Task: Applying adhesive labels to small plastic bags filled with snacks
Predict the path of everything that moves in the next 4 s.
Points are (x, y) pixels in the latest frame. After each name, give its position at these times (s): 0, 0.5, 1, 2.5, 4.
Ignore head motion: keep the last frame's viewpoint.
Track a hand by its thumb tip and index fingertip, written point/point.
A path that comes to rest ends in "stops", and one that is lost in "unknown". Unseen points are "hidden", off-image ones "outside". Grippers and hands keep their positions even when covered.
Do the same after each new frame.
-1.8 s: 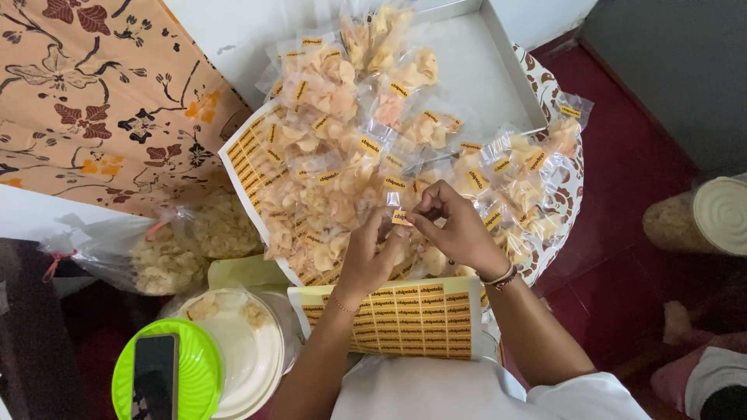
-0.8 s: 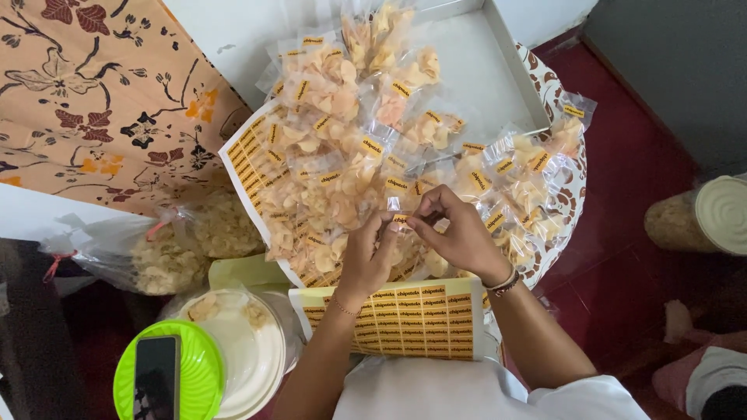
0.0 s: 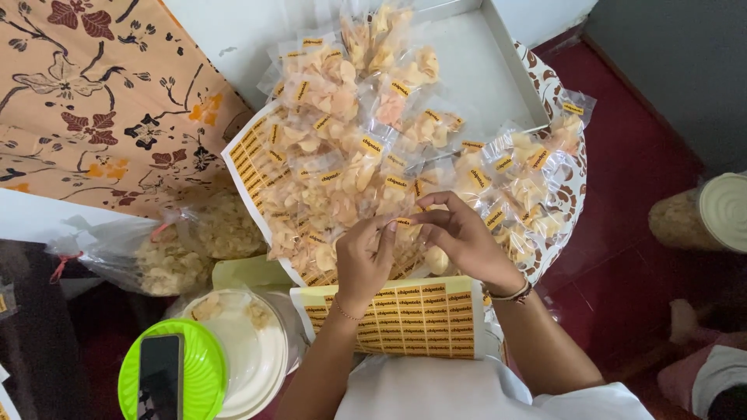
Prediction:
left hand: (391, 220)/(396, 219) (391, 225)/(396, 215) (399, 228)/(403, 213) (398, 233)/(400, 223) (396, 240)/(399, 225)
right hand: (428, 230)/(419, 204) (414, 239)/(414, 214) (409, 234)/(412, 225) (417, 250)/(407, 225) (408, 264)/(404, 214)

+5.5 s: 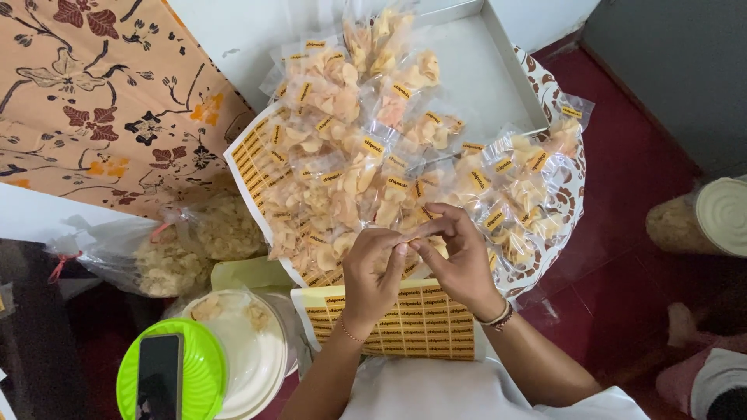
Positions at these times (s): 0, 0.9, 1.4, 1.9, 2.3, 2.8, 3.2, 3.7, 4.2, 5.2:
small clear bag of chips: (411, 245) (465, 233) (440, 255) (440, 255) (440, 255) (440, 255) hidden hidden hidden hidden
small clear bag of chips: (416, 72) (416, 72) (416, 72) (411, 73) (407, 73) (495, 110) (512, 169) (471, 271) (476, 260) (458, 246)
sheet of yellow labels: (393, 320) (393, 320) (391, 318) (392, 321) (394, 320) (410, 312) (418, 271) (415, 265) (406, 268) (391, 264)
yellow chipstela label: hidden (472, 207) (443, 237) (443, 237) (443, 237) (443, 237) hidden hidden hidden hidden
left hand: (401, 243)/(411, 239) (334, 246)/(345, 238) (313, 292)/(306, 276) (320, 299)/(310, 282) (324, 301)/(314, 283) (355, 298)/(345, 288) (361, 236)/(354, 229) (348, 203)/(359, 207) (332, 209)/(339, 213) (434, 210)/(435, 206)
right hand: (414, 245)/(428, 204) (487, 210)/(498, 177) (507, 180)/(521, 149) (420, 79)/(430, 58) (423, 71)/(422, 68) (521, 117)/(526, 118) (528, 186)/(536, 160) (464, 237)/(474, 198) (470, 229)/(470, 209) (447, 218)/(449, 205)

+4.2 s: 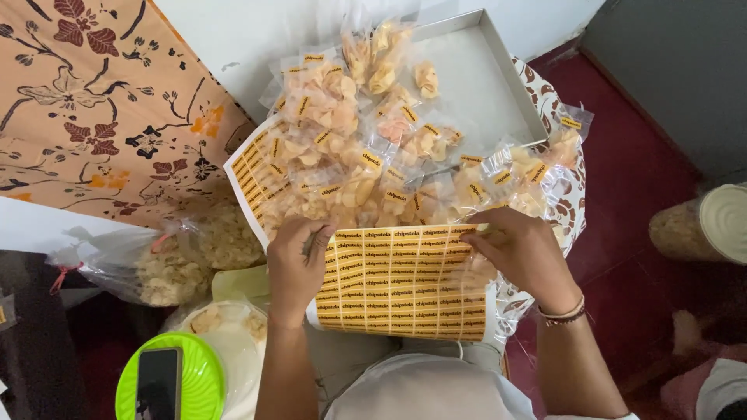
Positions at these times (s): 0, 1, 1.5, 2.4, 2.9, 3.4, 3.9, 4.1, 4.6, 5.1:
small clear bag of chips: (473, 274) (455, 260) (452, 258) (434, 268) (439, 252) (433, 234) (410, 232) (406, 232) (420, 250) (419, 253)
sheet of yellow labels: (403, 281) (388, 275) (386, 275) (389, 289) (384, 292) (376, 293) stops
left hand: (328, 222)/(336, 225) (431, 221)/(433, 217) (428, 218)/(432, 216) (405, 226)/(405, 214) (396, 224)/(383, 195) (412, 269)/(367, 242) (417, 247)/(370, 218) (418, 242)/(385, 220) (411, 252)/(415, 236) (418, 255)/(407, 228)
right hand: (468, 241)/(467, 221) (445, 229)/(446, 216) (440, 225)/(443, 220) (454, 231)/(456, 217) (458, 249)/(461, 218) (453, 233)/(459, 227) (429, 240)/(434, 240) (423, 243)/(432, 230) (431, 247)/(429, 243) (444, 239)/(444, 238)

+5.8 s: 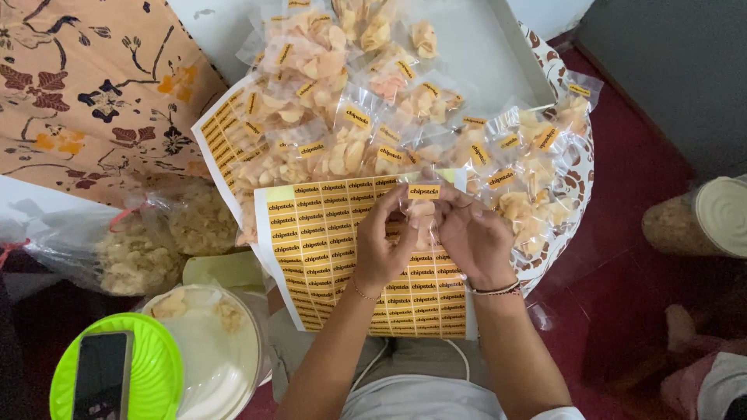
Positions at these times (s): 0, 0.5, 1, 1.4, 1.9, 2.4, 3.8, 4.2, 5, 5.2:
right hand: (475, 210)/(441, 195) (467, 207)/(439, 197) (458, 209)/(433, 194) (447, 213)/(427, 191) (442, 214)/(426, 189) (439, 210)/(426, 189) (432, 203)/(430, 203) stops

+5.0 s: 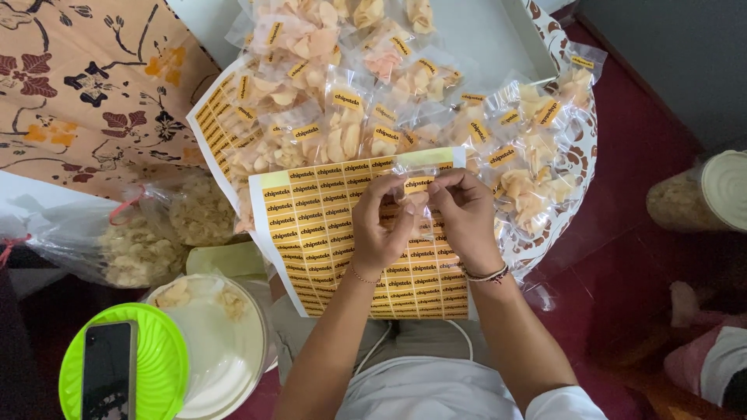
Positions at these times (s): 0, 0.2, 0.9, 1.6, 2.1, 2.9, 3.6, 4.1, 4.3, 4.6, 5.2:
small clear bag of chips: (416, 203) (415, 203) (413, 205) (411, 208) (410, 209) (407, 210) stops
yellow chipstela label: (419, 184) (419, 185) (416, 185) (411, 189) (410, 190) (405, 195) stops
left hand: (407, 204)/(405, 176) (408, 203)/(405, 175) (403, 201)/(389, 157) (399, 196)/(394, 167) (400, 196)/(394, 168) (396, 193)/(390, 168) (396, 195)/(398, 176) (396, 194)/(401, 184) (396, 194)/(402, 186) (389, 192)/(398, 184) (395, 196)/(399, 184)
right hand: (432, 184)/(432, 187) (432, 184)/(433, 187) (430, 185)/(431, 188) (424, 191)/(426, 193) (424, 192)/(426, 194) (419, 196)/(421, 196) (418, 198)/(420, 196) (416, 199)/(416, 197) stops

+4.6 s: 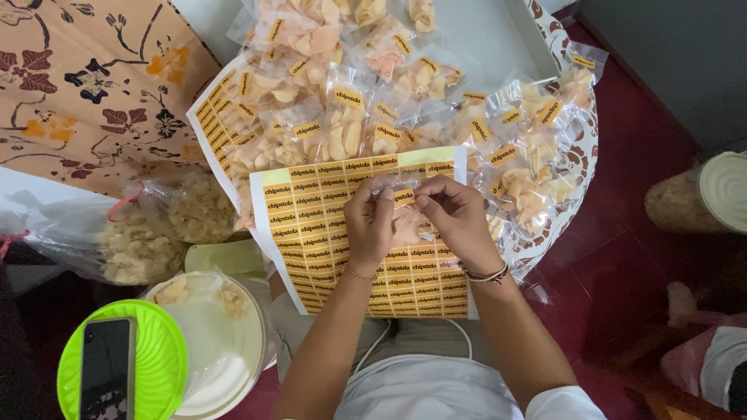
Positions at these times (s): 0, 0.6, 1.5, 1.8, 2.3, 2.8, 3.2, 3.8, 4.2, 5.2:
left hand: (389, 191)/(399, 183) (395, 195)/(399, 183) (401, 193)/(397, 179) (402, 195)/(397, 178) (403, 195)/(396, 179) (404, 195)/(397, 178) (401, 197)/(398, 180) (401, 198)/(408, 187) (404, 198)/(414, 190) (409, 204)/(417, 182)
right hand: (418, 198)/(416, 198) (416, 198)/(415, 198) (417, 200)/(415, 200) (416, 200)/(415, 199) (416, 199)/(415, 200) (418, 199)/(419, 200) (420, 197)/(429, 196) (424, 194)/(434, 183) (424, 196)/(435, 180) (425, 193)/(424, 193)

